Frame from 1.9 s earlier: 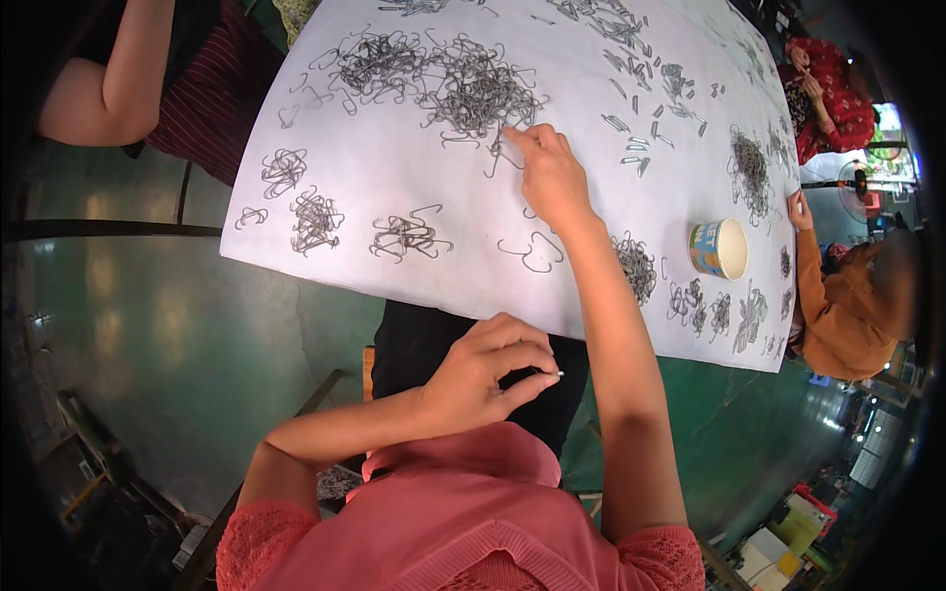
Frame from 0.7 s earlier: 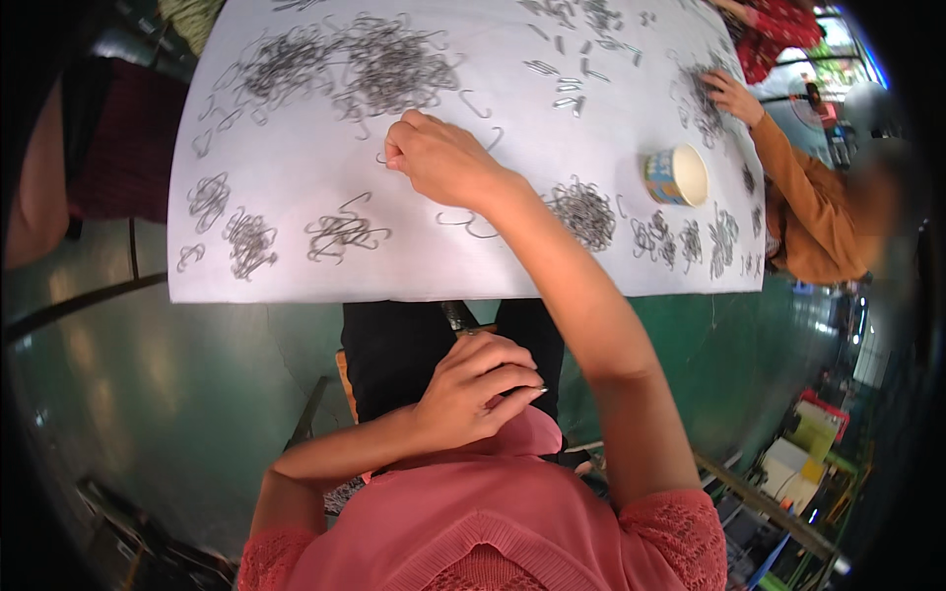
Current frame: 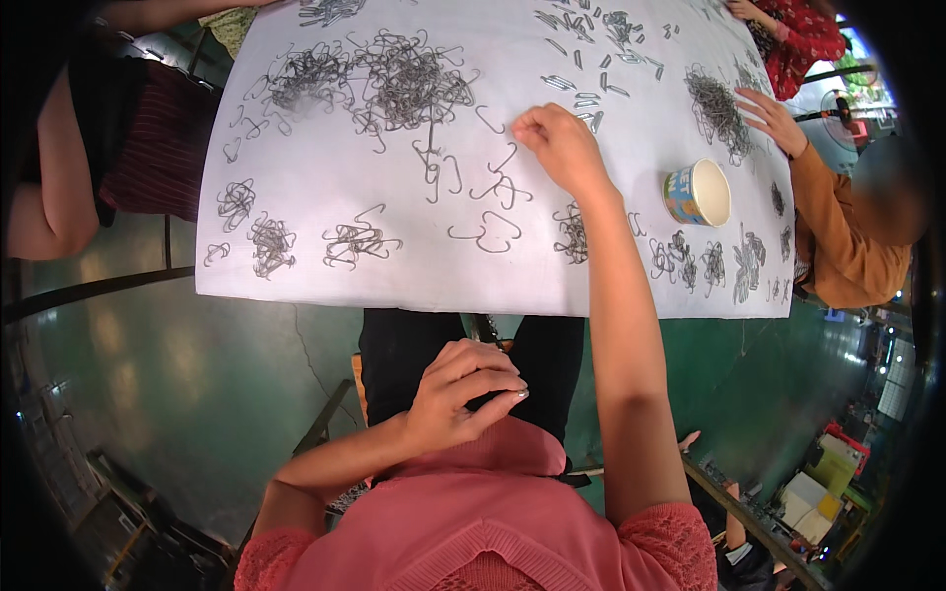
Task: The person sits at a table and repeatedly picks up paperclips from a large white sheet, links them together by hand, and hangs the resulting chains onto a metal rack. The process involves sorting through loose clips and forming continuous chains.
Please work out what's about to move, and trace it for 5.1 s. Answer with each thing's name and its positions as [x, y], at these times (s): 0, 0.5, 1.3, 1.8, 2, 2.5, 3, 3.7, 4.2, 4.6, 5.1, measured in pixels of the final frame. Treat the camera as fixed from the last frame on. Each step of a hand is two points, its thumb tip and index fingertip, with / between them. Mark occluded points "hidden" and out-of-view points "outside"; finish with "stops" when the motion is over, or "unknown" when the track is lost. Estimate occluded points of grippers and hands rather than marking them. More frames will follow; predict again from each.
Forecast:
long chain of paperclips: [522, 392] [528, 378] [549, 375] [576, 398] [584, 405] [579, 392] [573, 375] [584, 374] [554, 367] stops
wire S-hook: [489, 120] [518, 219] [589, 382] hidden hidden hidden hidden hidden hidden hidden hidden
left hand: [514, 394]/[517, 385] [521, 381]/[522, 373] [540, 372]/[546, 360] [573, 104]/[555, 89] [562, 80]/[553, 74] [611, 140]/[613, 133] [586, 345]/[591, 330] [575, 378]/[583, 369] [546, 373]/[551, 363] [539, 372]/[545, 360] [532, 371]/[538, 361]
right hand: [518, 135]/[522, 131] [522, 201]/[520, 208] [571, 381]/[577, 380] [561, 375]/[567, 372] [559, 361]/[563, 363] [571, 370]/[575, 369] [580, 375]/[586, 371] [593, 261]/[591, 250] [484, 158]/[480, 152] [454, 145]/[445, 142] [422, 158]/[436, 159]

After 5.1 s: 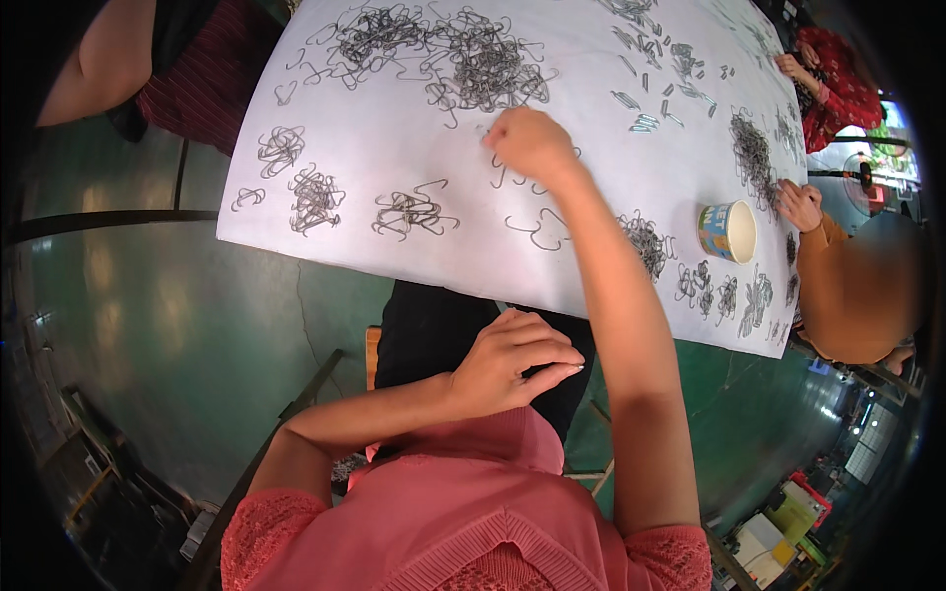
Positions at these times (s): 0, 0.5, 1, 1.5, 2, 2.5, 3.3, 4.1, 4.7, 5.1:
long chain of paperclips: [581, 366] [575, 371] [570, 372] [571, 373] [570, 377] [566, 379] [567, 379] [566, 382] [572, 367] [566, 357]
wire S-hook: [498, 167] [438, 177] hidden hidden hidden hidden hidden hidden hidden hidden
wire S-hook: hidden hidden [503, 144] [496, 146] [555, 179] hidden hidden hidden hidden hidden
left hand: [566, 369]/[575, 360] [565, 377]/[570, 367] [559, 373]/[566, 366] [559, 376]/[568, 368] [561, 379]/[567, 372] [557, 382]/[565, 376] [557, 385]/[567, 377] [556, 384]/[565, 377] [562, 371]/[569, 363] [563, 361]/[568, 354]
right hand: [482, 142]/[494, 146] [442, 177]/[451, 179] [558, 126]/[552, 121] [491, 128]/[503, 130] [569, 168]/[570, 165] [591, 154]/[587, 148] [568, 165]/[570, 164] [513, 144]/[511, 139] [553, 159]/[553, 155] [585, 173]/[583, 175]

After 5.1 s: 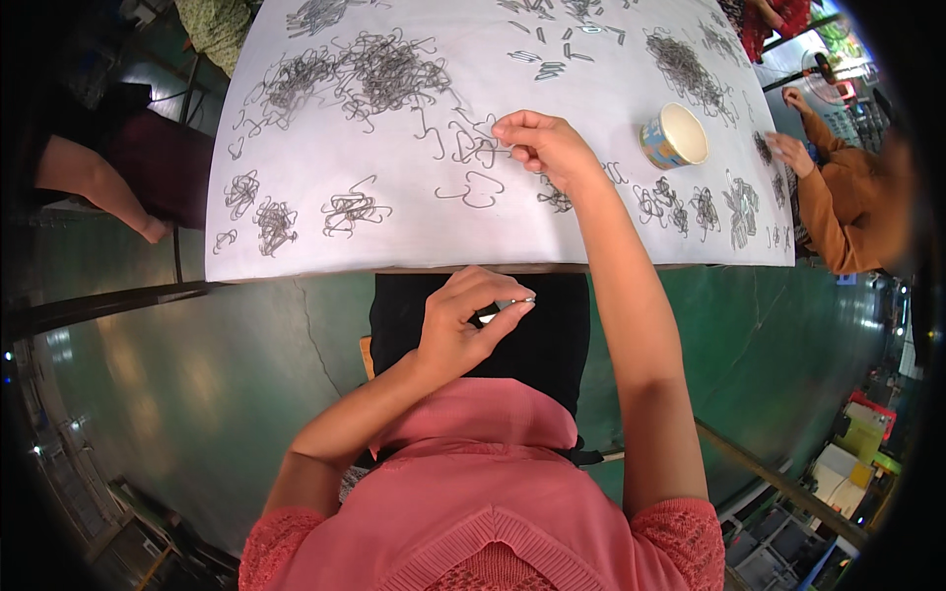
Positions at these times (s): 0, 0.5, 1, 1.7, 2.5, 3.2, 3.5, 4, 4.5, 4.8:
long chain of paperclips: [523, 301] [520, 292] [530, 283] [578, 285] [556, 281] [532, 294] [527, 295] [531, 309] [543, 302] [568, 299]
wire S-hook: [495, 143] [500, 114] [567, 271] hidden hidden hidden hidden hidden hidden hidden
wire S-hook: hidden hidden hidden hidden hidden hidden hidden [449, 142] [503, 178] [586, 280]
silver paperclip: hidden hidden hidden hidden [548, 245] [536, 277] [528, 290] hidden hidden hidden
left hand: [522, 307]/[523, 297] [515, 298]/[515, 290] [522, 293]/[527, 278] [507, 82]/[508, 75] [542, 259]/[543, 250] [527, 290]/[530, 284] [519, 303]/[521, 290] [522, 316]/[526, 302] [534, 312]/[537, 301] [560, 308]/[561, 299]
right hand: [497, 131]/[498, 133] [501, 120]/[504, 119] [570, 281]/[568, 281] [588, 296]/[599, 297] [558, 297]/[571, 294] [529, 303]/[539, 301] [527, 310]/[539, 301] [452, 141]/[456, 138] [502, 164]/[507, 164] [603, 270]/[598, 271]

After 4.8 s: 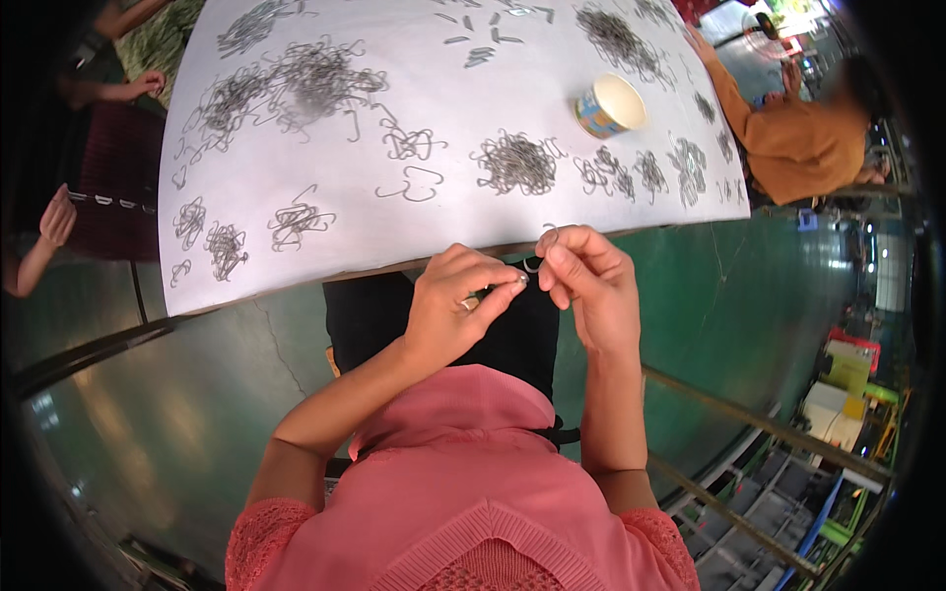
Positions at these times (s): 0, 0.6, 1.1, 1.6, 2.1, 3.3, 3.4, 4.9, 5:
long chain of paperclips: [519, 278] [590, 274] [820, 432] [761, 550] outside outside outside outside outside
wire S-hook: [534, 257] [661, 285] [725, 518] outside outside hidden hidden hidden hidden
left hand: [513, 289]/[513, 279] [574, 238]/[588, 227] [597, 232]/[621, 230] [593, 209]/[605, 209] [591, 207]/[593, 208] [588, 199]/[586, 200] [589, 200]/[587, 201] [582, 191]/[590, 201] [581, 189]/[589, 199]
right hand: [550, 244]/[545, 246] [655, 293]/[656, 289] unknown

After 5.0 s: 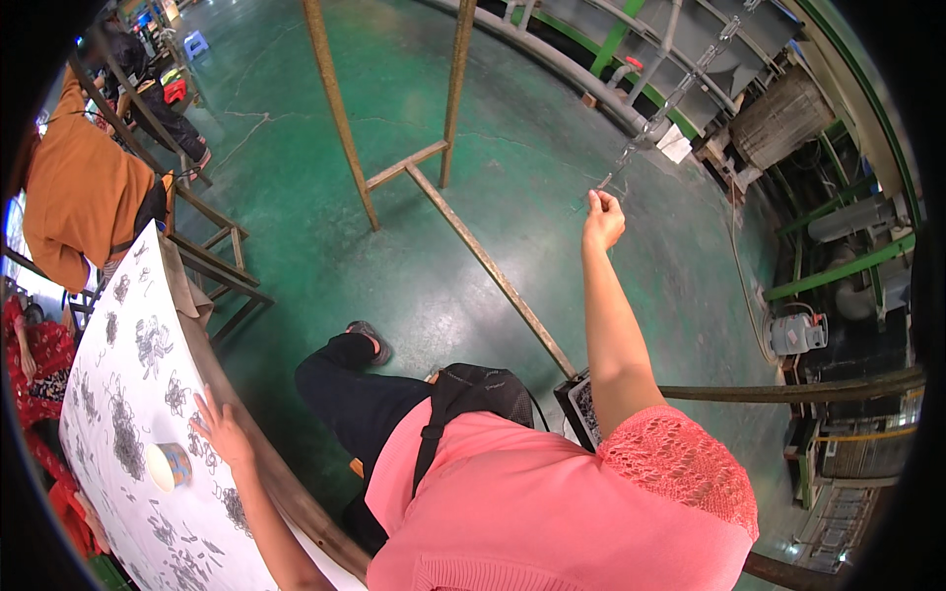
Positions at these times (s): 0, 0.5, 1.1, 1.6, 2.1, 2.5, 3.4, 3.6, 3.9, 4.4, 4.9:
thin metal chain: [594, 194] [596, 195] [393, 253] [267, 368] [275, 400] [263, 395] [278, 446] [279, 464] [307, 512] [314, 542] [324, 549]
handful of silver paperclips: hidden hidden [164, 532] [164, 532] [164, 532] [161, 523] [228, 563] stops
silver paperclip: hidden hidden hidden hidden hidden hidden hidden hidden [209, 528] [303, 545] [313, 555]
left hand: [229, 425]/[231, 414] [234, 421]/[235, 408] [230, 458]/[216, 451] [204, 540]/[198, 551] [169, 519]/[162, 532] [154, 486]/[144, 493] [225, 531]/[222, 532] [224, 520]/[221, 519] [217, 532]/[213, 530] [306, 550]/[304, 547] [322, 559]/[316, 558]
right hand: [592, 193]/[599, 196] [598, 192]/[602, 194] [375, 231]/[374, 227] [266, 354]/[268, 350] [282, 392]/[278, 389] [268, 386]/[265, 382] [277, 433]/[270, 431] [285, 459]/[278, 458] [303, 502]/[297, 501] [316, 540]/[313, 535] [325, 544]/[321, 541]

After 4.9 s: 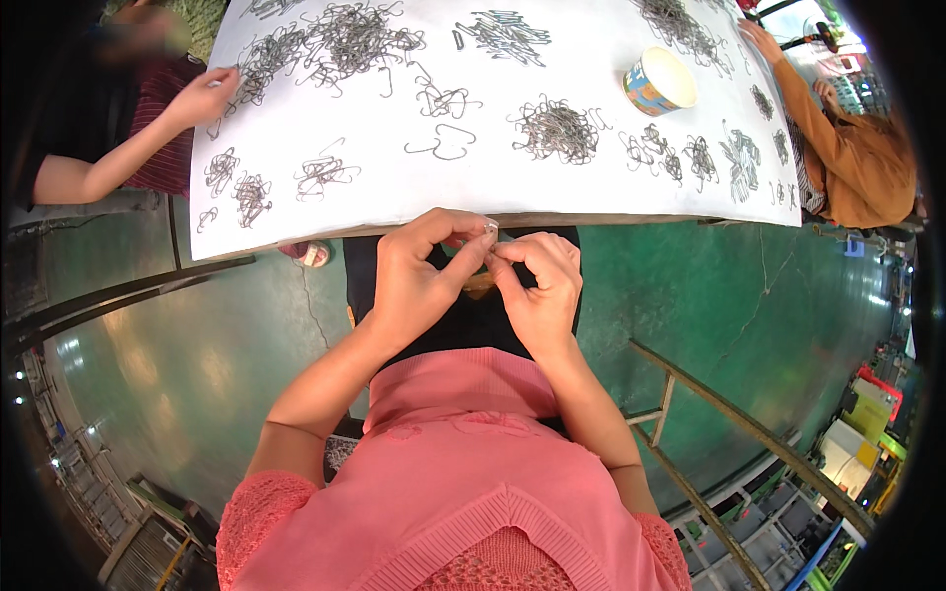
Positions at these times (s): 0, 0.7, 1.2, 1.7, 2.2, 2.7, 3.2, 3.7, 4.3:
thin metal chain: [489, 254] [479, 241] [470, 244] hidden hidden hidden hidden hidden hidden
tangled bunch of wire hooks: [349, 38] [349, 38] [349, 38] [328, 50] [371, 45] [361, 51] [372, 68] [366, 3] [365, 53]
right hand: [490, 253]/[502, 258] [561, 161]/[592, 131] [475, 118]/[478, 97] [341, 75]/[344, 37] [397, 30]/[388, 11] [373, 51]/[377, 32] [409, 58]/[398, 58] outside [374, 140]/[381, 133]

